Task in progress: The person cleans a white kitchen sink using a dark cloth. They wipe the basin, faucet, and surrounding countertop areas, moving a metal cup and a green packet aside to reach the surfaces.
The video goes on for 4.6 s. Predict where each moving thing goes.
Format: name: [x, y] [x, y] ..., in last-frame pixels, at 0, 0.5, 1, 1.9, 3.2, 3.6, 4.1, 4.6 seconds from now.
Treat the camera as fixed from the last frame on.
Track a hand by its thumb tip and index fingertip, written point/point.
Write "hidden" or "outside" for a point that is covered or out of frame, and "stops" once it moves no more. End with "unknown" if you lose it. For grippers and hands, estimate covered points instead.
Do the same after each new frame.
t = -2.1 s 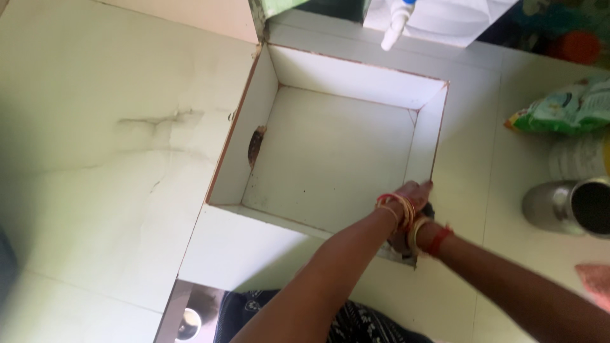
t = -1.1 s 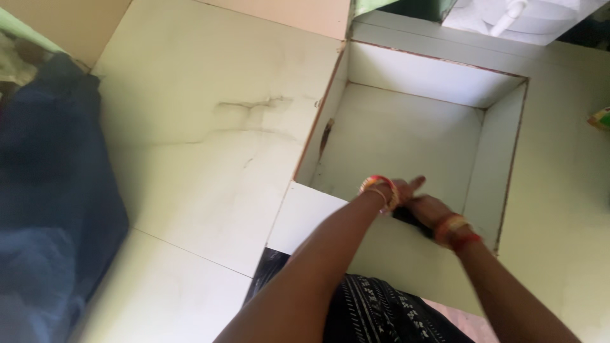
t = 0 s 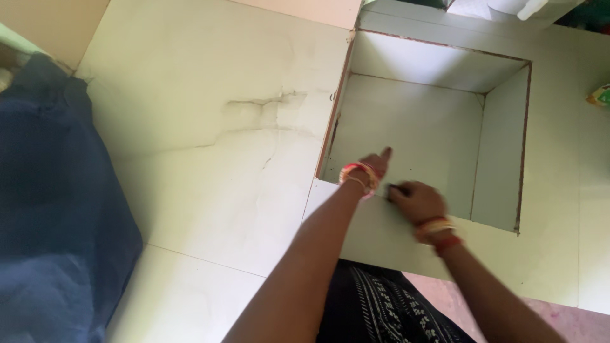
dark cloth: [398, 193] [436, 214] [463, 207] [458, 228] [362, 217] [487, 252] [352, 214] [430, 238]
left hand: [389, 149]/[380, 161] [444, 195]/[438, 199] [467, 184]/[455, 185] [468, 209]/[484, 196] [374, 205]/[377, 199] [502, 232]/[491, 211] [356, 203]/[359, 192] [452, 226]/[443, 191]
right hand: [390, 189]/[392, 192] [425, 231]/[427, 216] [436, 232]/[445, 215] [441, 229]/[449, 208] [347, 221]/[356, 203] [467, 250]/[478, 231] [341, 220]/[345, 198] [411, 243]/[422, 217]

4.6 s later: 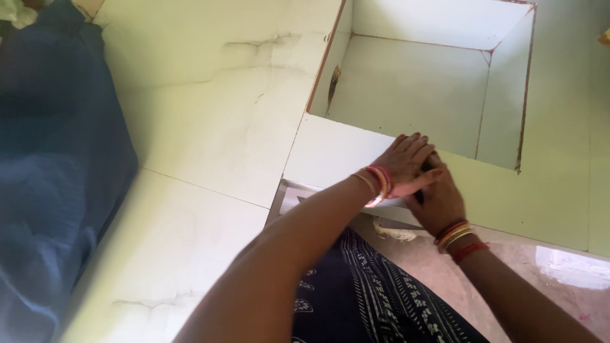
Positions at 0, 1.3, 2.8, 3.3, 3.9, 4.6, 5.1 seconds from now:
dark cloth: [421, 188] [296, 66] [245, 108] [339, 141] [391, 154] [341, 158] [466, 207]
left hand: [443, 172]/[434, 141] [302, 77]/[291, 54] [252, 120]/[234, 95] [346, 149]/[335, 121] [393, 167]/[385, 144] [339, 120]/[333, 129] [459, 166]/[446, 184]
right hand: [402, 193]/[412, 165] [287, 94]/[293, 78] [244, 140]/[243, 123] [328, 171]/[328, 145] [373, 182]/[379, 158] [343, 151]/[350, 152] [508, 222]/[517, 224]

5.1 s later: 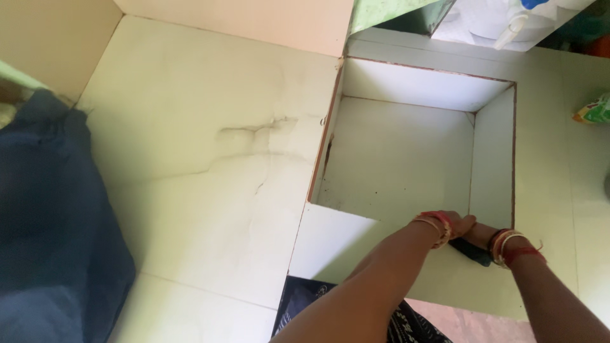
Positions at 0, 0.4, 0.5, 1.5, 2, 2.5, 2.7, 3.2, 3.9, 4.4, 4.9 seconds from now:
dark cloth: [470, 251] [344, 218] [330, 212] [324, 190] [346, 118] [329, 222] [387, 232] [435, 242] hidden hidden [415, 102]
left hand: [467, 221]/[452, 234] [348, 190]/[350, 188] [342, 179]/[341, 179] [353, 145]/[341, 142] [370, 134]/[363, 128] [356, 200]/[356, 203] [394, 202]/[391, 204] [454, 213]/[429, 234] [443, 116]/[446, 129] [444, 169]/[437, 187] [388, 103]/[388, 109]
right hand: [509, 260]/[516, 260] [338, 200]/[334, 201] [326, 185]/[321, 189] [333, 176]/[331, 170] [347, 132]/[338, 133] [332, 207]/[334, 208] [396, 225]/[402, 225] [449, 247]/[455, 252] [445, 140]/[446, 135] [433, 199]/[438, 196] [399, 107]/[401, 108]

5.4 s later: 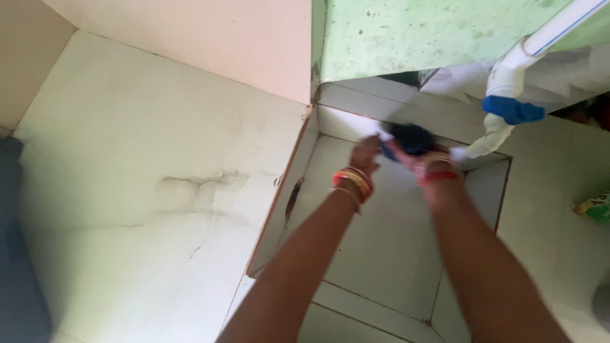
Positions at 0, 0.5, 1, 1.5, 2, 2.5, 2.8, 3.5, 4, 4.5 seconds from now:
dark cloth: [409, 140] [424, 190] [338, 205] [425, 226] [419, 223] [356, 254] [321, 248] [335, 205] [344, 223] [352, 204]
left hand: [378, 146]/[382, 142] [369, 176]/[367, 182] [338, 179]/[334, 172] [353, 207]/[347, 204] [341, 215]/[333, 210] [334, 216]/[333, 215] [334, 199]/[330, 202] [335, 189]/[333, 191] [344, 179]/[344, 184] [324, 173]/[330, 172]
right hand: [391, 145]/[397, 141] [386, 194]/[407, 174] [318, 232]/[320, 216] [390, 236]/[406, 216] [394, 240]/[409, 223] [322, 251]/[332, 245] [313, 248]/[319, 232] [318, 209]/[326, 206] [361, 241]/[366, 219] [340, 219]/[348, 197]

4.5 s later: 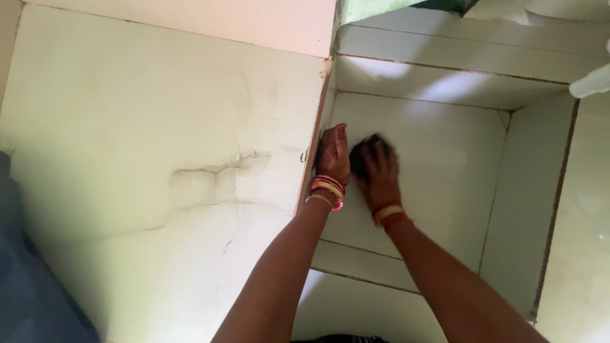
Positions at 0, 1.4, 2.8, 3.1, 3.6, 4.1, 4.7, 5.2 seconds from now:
dark cloth: [370, 157] hidden [546, 268] [547, 234] [552, 114] [542, 204] [564, 70] [524, 32]
left hand: [339, 129]/[344, 126] [368, 174]/[367, 162] [554, 226]/[531, 222] [560, 227]/[530, 200] [532, 145]/[489, 128] [561, 205]/[511, 188] [545, 136]/[549, 87] [410, 70]/[417, 35]
right hand: [359, 176]/[365, 150] [337, 238]/[344, 227] [524, 271]/[535, 256] [519, 252]/[547, 231] [528, 134]/[549, 107] [520, 234]/[543, 209] [539, 84]/[567, 64] [487, 45]/[518, 28]

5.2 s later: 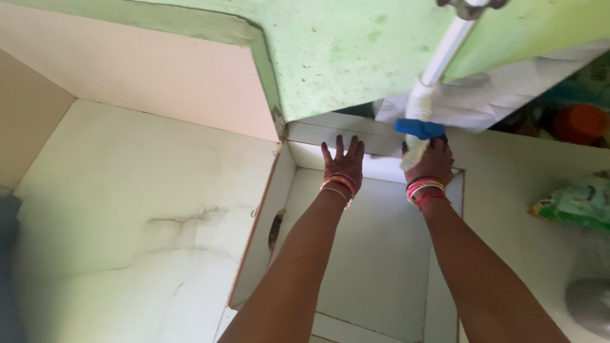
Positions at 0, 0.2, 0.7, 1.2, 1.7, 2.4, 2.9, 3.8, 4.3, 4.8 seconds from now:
dark cloth: [431, 143] [394, 136] [310, 127] [284, 156] [264, 139] [233, 289] [361, 329] [416, 336] [393, 284] [404, 294]
left hand: [354, 164]/[359, 142] [341, 158]/[346, 137] [305, 143]/[305, 126] [269, 145]/[273, 140] [257, 143]/[257, 137] [267, 218]/[264, 227] [340, 284]/[330, 286] [364, 276]/[358, 284] [387, 260]/[393, 267] [410, 272]/[416, 275]
right hand: [408, 150]/[428, 140] [379, 141]/[394, 129] [309, 137]/[311, 128] [277, 171]/[283, 161] [261, 158]/[257, 142] [235, 298]/[225, 281] [367, 341]/[356, 319] [399, 336]/[402, 323] [389, 283]/[391, 267] [440, 286]/[437, 273]

